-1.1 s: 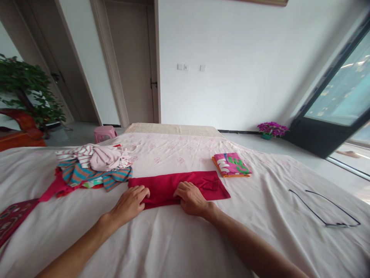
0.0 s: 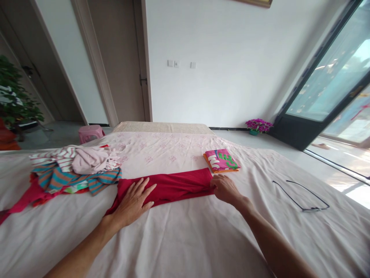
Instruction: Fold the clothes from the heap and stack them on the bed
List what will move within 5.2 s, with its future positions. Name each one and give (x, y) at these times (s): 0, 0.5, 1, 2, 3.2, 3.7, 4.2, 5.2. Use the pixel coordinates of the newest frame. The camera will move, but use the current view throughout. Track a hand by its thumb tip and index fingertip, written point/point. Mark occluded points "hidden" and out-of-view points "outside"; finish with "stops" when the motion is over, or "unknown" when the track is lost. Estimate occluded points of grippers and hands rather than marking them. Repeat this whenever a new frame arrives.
left hand: (151, 201)/(156, 185) (146, 201)/(152, 202) (155, 190)/(155, 178) (119, 184)/(116, 181) (120, 194)/(123, 192) (118, 201)/(123, 199) (114, 204)/(118, 206) (124, 204)/(130, 203)
right hand: (219, 188)/(213, 190) (192, 192)/(189, 191) (178, 182)/(176, 172) (191, 176)/(192, 168) stops

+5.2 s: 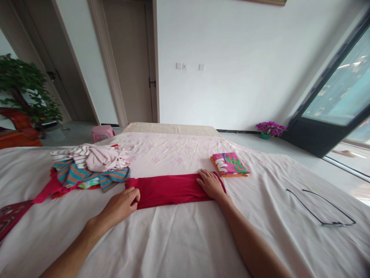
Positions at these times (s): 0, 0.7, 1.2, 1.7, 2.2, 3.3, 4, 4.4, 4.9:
left hand: (132, 202)/(137, 202) (133, 203)/(139, 200) (133, 203)/(138, 200) (133, 203)/(138, 200) (133, 203)/(138, 200) (132, 200)/(138, 199) (134, 194)/(139, 192) (132, 198)/(139, 195) (132, 197)/(139, 195)
right hand: (198, 179)/(198, 172) (198, 179)/(198, 172) (199, 179)/(198, 172) (199, 179)/(198, 172) (199, 179)/(198, 173) (198, 181)/(195, 178) (186, 194)/(181, 196) (186, 201)/(179, 198) (186, 194)/(182, 196)

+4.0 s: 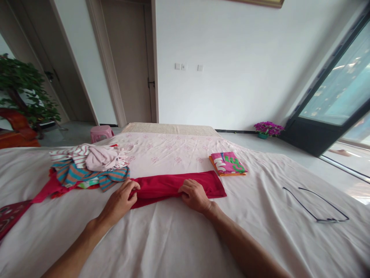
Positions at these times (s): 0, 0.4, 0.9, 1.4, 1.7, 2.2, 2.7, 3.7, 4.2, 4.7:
red garment: (171, 187) (171, 189) (171, 188) (171, 188) (171, 189) (171, 189) (172, 189) (172, 187) (162, 191) (162, 190)
left hand: (134, 193)/(139, 191) (131, 197)/(139, 194) (131, 196)/(139, 194) (130, 197)/(138, 195) (132, 201)/(137, 199) (150, 186)/(149, 178) (148, 190)/(148, 178) (173, 203)/(179, 189) (159, 187)/(163, 176) (160, 187)/(162, 183)
right hand: (184, 193)/(179, 195) (185, 199)/(178, 196) (184, 192)/(180, 194) (181, 197)/(179, 196) (184, 198)/(179, 199) (182, 187)/(177, 186) (200, 185)/(200, 174) (210, 181)/(211, 180) (172, 179)/(174, 175) (173, 185)/(171, 178)

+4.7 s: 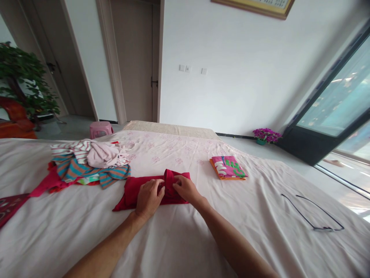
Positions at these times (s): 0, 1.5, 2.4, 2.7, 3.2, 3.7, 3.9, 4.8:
red garment: (164, 190) (155, 189) (158, 190) (169, 188) (172, 191) (167, 187) (164, 187) (164, 190)
left hand: (163, 187)/(164, 183) (173, 190)/(176, 181) (170, 191)/(169, 179) (181, 191)/(180, 181) (171, 175)/(180, 179) (165, 180)/(166, 180) (161, 182)/(163, 179) (161, 184)/(163, 176)

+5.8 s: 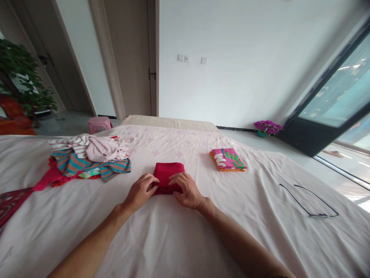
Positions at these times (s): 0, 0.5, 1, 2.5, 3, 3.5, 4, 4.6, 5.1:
left hand: (156, 186)/(159, 184) (153, 181)/(159, 182) (162, 187)/(164, 184) (157, 180)/(159, 183) (166, 176)/(166, 167) (162, 178)/(164, 169) (150, 174)/(151, 168) (154, 178)/(154, 170) (154, 177)/(153, 168)
right hand: (178, 191)/(170, 185) (175, 188)/(169, 183) (173, 184)/(172, 185) (182, 180)/(175, 177) (172, 176)/(173, 166) (176, 177)/(176, 166) (177, 177)/(176, 166) (181, 174)/(184, 166) (182, 172)/(187, 159)

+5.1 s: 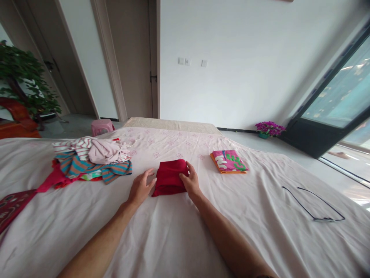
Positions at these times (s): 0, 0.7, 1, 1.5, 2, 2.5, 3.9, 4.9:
red garment: (171, 177) (179, 172) stops
left hand: (154, 179)/(154, 170) (159, 185)/(160, 179) (162, 186)/(163, 180) (163, 184)/(163, 179) (163, 183)/(165, 181) (167, 180)/(166, 180) (165, 177)/(163, 171) (160, 173)/(160, 167)
right hand: (182, 174)/(187, 161) (173, 184)/(170, 171) (175, 179)/(171, 171) (179, 175)/(176, 167) (180, 173)/(179, 165) (181, 174)/(179, 165) (179, 177)/(176, 169) (179, 181)/(173, 173)

